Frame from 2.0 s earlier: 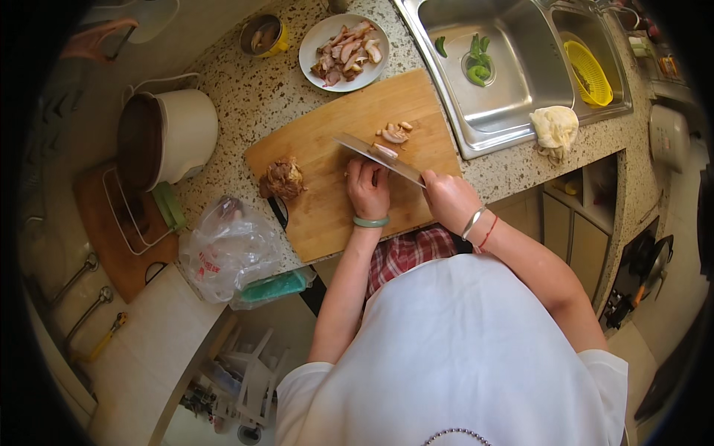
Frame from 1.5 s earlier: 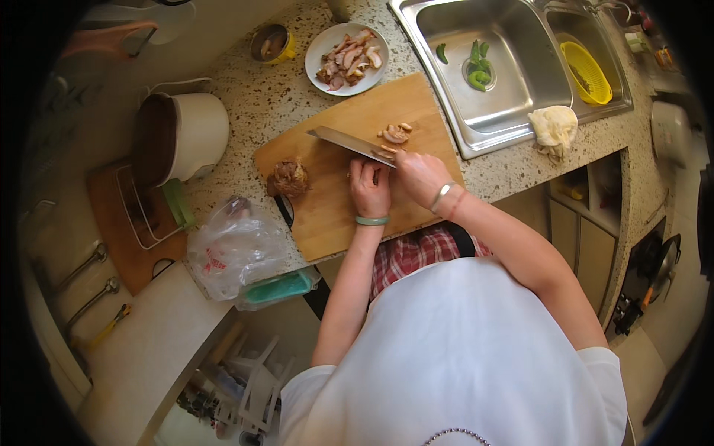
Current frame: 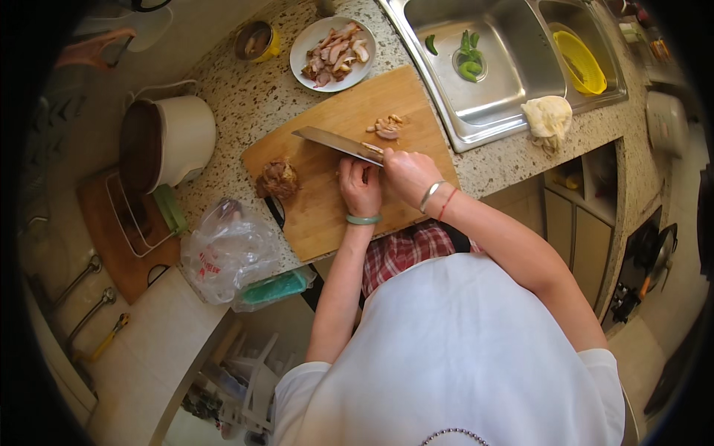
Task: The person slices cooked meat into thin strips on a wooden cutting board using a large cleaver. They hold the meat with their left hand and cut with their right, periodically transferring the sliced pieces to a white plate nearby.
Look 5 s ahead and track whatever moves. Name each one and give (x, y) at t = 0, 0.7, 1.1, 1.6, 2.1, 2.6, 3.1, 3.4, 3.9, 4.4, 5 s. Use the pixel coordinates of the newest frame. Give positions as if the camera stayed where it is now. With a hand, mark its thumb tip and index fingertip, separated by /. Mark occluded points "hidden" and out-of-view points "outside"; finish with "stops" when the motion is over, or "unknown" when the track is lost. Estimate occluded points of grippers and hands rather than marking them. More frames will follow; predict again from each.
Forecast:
large steel cleaver: (344, 146) (403, 124) (441, 128) (426, 140) (388, 92) (387, 68) (411, 85) (408, 88) (371, 164) (394, 165) (403, 144)
small pinkish piece of cooked meat: (365, 172) (358, 165) (272, 169) stops
large brown chunk of cooked meat: (278, 178) (278, 178) (278, 178) (278, 178) (278, 178) (278, 178) (278, 178) (278, 178) (282, 178) (312, 178) (312, 192)
bunch of thin meat slices: (387, 127) (387, 127) (387, 127) (385, 128) (344, 73) (341, 56) stops
left hand: (374, 163)/(370, 164) (362, 164)/(358, 160) (360, 178)/(353, 168) (399, 147)/(370, 126) (358, 86)/(335, 68) (336, 82)/(329, 74) (368, 113)/(366, 106) (342, 88)/(344, 72) (301, 178)/(273, 164) (335, 194)/(322, 185) (357, 152)/(348, 132)
right hand: (391, 168)/(395, 165) (432, 162)/(437, 164) (455, 162)/(471, 178) (446, 172)/(463, 186) (408, 127)/(427, 140) (412, 103)/(418, 116) (430, 123)/(436, 137) (425, 128)/(431, 139) (411, 189)/(420, 190) (426, 193)/(430, 195) (432, 182)/(432, 189)

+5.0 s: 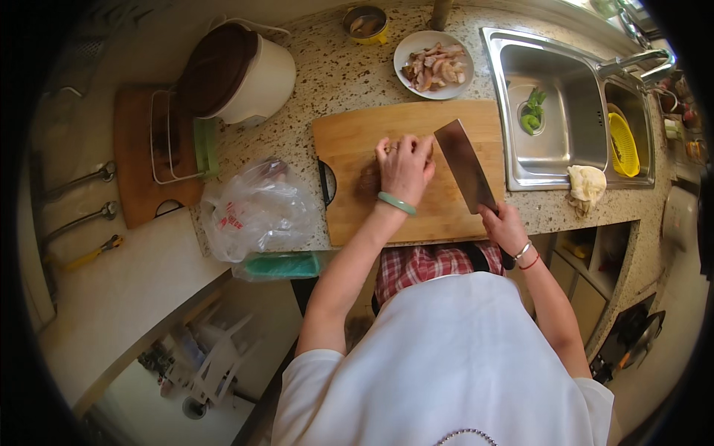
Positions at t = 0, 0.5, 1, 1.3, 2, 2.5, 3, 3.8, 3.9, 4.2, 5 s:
large steel cleaver: (466, 167) (459, 168) (462, 169) (471, 166) (453, 192) (452, 193) (453, 191) (471, 173) (473, 173) (475, 175) (470, 182)
large brown chunk of cooked meat: (371, 181) (386, 174) (425, 174) (424, 175) (416, 180) (420, 179) (421, 180) (414, 182) (418, 181) stops
left hand: (426, 159)/(426, 138) (383, 172)/(368, 154) (434, 192)/(429, 164) (425, 189)/(406, 169) (414, 186)/(414, 180) (417, 187)/(416, 180) (416, 185)/(414, 175) (423, 199)/(412, 169) (424, 198)/(410, 168) (426, 189)/(423, 167) (420, 172)/(414, 161)
right hand: (481, 209)/(478, 215) (474, 207)/(476, 216) (478, 208)/(481, 209) (489, 209)/(489, 208) (479, 224)/(484, 227) (482, 225)/(485, 225) (483, 223)/(487, 225) (492, 213)/(497, 217) (493, 213)/(498, 217) (493, 214)/(498, 218) (494, 225)/(494, 214)

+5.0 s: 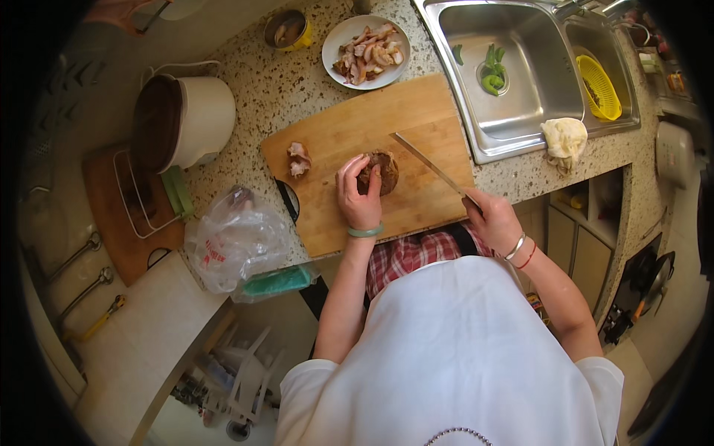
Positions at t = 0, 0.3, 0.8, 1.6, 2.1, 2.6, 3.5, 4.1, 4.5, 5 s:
large steel cleaver: (432, 166) (422, 178) (414, 186) (429, 169) (431, 170) (427, 169) (420, 173) (414, 183) (424, 165) (438, 168)
left hand: (377, 168)/(367, 159) (382, 173)/(378, 169) (379, 175)/(374, 169) (376, 179)/(370, 158) (369, 179)/(367, 161) (362, 172)/(360, 152) (351, 181)/(349, 164) (300, 265)/(295, 261) (285, 277)/(280, 275) (394, 193)/(395, 169)
right hand: (467, 207)/(464, 194) (464, 211)/(459, 194) (463, 217)/(457, 195) (466, 205)/(462, 195) (467, 208)/(464, 199) (464, 206)/(461, 197) (459, 207)/(456, 198) (448, 220)/(449, 219) (455, 206)/(456, 205) (470, 210)/(471, 206)

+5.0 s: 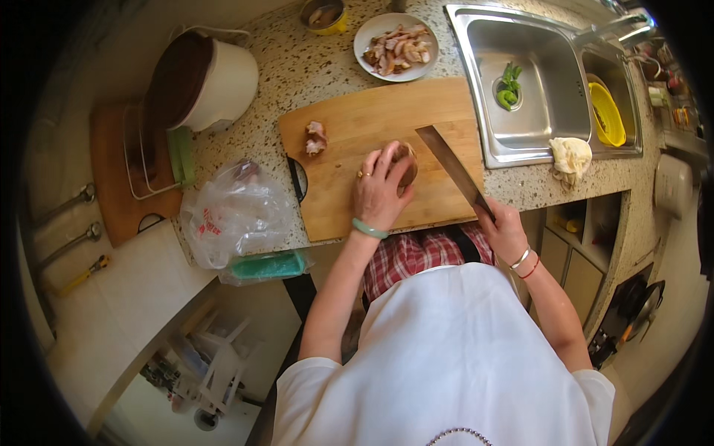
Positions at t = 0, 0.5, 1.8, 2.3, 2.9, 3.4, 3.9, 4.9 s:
large steel cleaver: (452, 165) (448, 171) (426, 182) (417, 173) (386, 147) (401, 156) (425, 177) (441, 172)
left hand: (405, 185)/(411, 160) (408, 176)/(400, 159) (403, 175)/(402, 171) (403, 173)/(403, 170) (403, 172)/(402, 170) (403, 173)/(403, 170) (403, 176)/(403, 169) (401, 190)/(394, 173)
right hand: (479, 209)/(479, 206) (478, 210)/(477, 199) (468, 222)/(468, 214) (461, 214)/(463, 209) (433, 183)/(436, 179) (445, 192)/(446, 189) (468, 216)/(464, 199) (470, 211)/(470, 205)

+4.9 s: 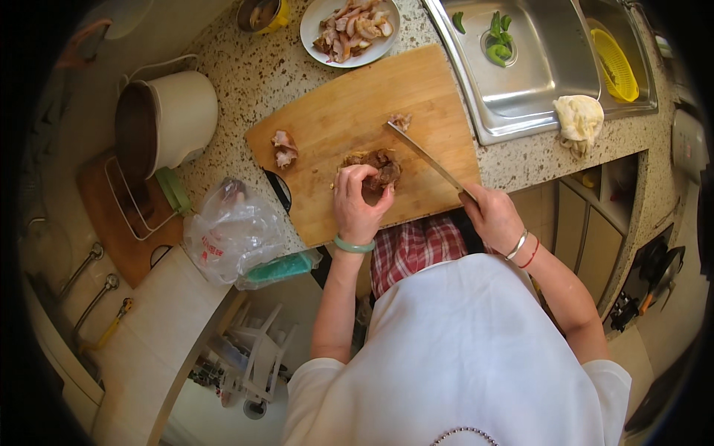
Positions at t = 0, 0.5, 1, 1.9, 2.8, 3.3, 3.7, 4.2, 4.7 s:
large steel cleaver: (427, 158) (433, 188) (402, 190) (377, 193) (372, 200) (376, 200) (362, 192) (433, 166) (366, 142)
large brown chunk of cooked meat: (374, 171) (371, 171) (349, 173) (356, 169) (359, 166) (361, 164) (361, 161) (365, 163) (304, 135)
left hand: (385, 185)/(373, 171) (383, 198)/(376, 184) (344, 217)/(352, 209) (350, 196)/(329, 190) (354, 197)/(332, 194) (354, 196)/(332, 193) (348, 199)/(329, 194) (362, 168)/(328, 147) (302, 136)/(286, 119)
right hand: (464, 198)/(464, 191) (465, 208)/(463, 199) (452, 217)/(452, 211) (420, 220)/(424, 216) (420, 223)/(420, 216) (426, 224)/(427, 219) (413, 208)/(411, 202) (464, 209)/(468, 209) (396, 177)/(404, 188)

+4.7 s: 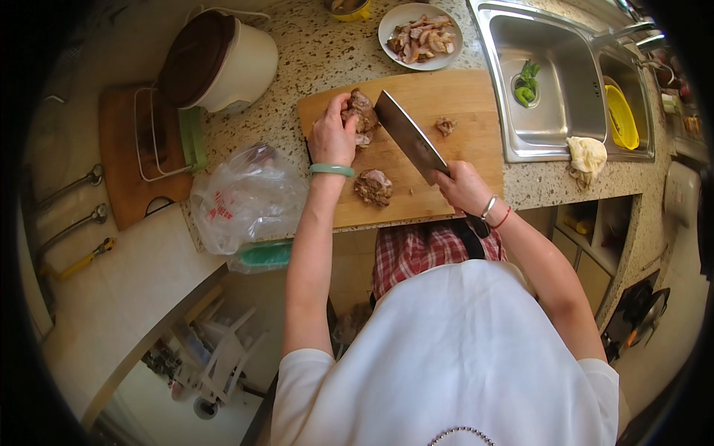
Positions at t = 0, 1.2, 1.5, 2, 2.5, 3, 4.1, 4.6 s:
large steel cleaver: (412, 137) (461, 168) (482, 144) (465, 154) (457, 167) (449, 163) (448, 162) (425, 146)
medium brown piece of cooked meat: (373, 187) (378, 148) (425, 145) (430, 147) (427, 154) (428, 155) (426, 157) (422, 156)
left hand: (355, 117)/(346, 97) (384, 160)/(370, 140) (426, 167)/(426, 141) (435, 164)/(430, 149) (428, 154)/(424, 150) stops
right hand: (433, 174)/(436, 187) (487, 201)/(491, 203) (503, 187)/(503, 188) (493, 195)/(492, 186) (494, 202)/(494, 188) (489, 196)/(487, 186) (488, 195)/(489, 189) (466, 177)/(469, 175)

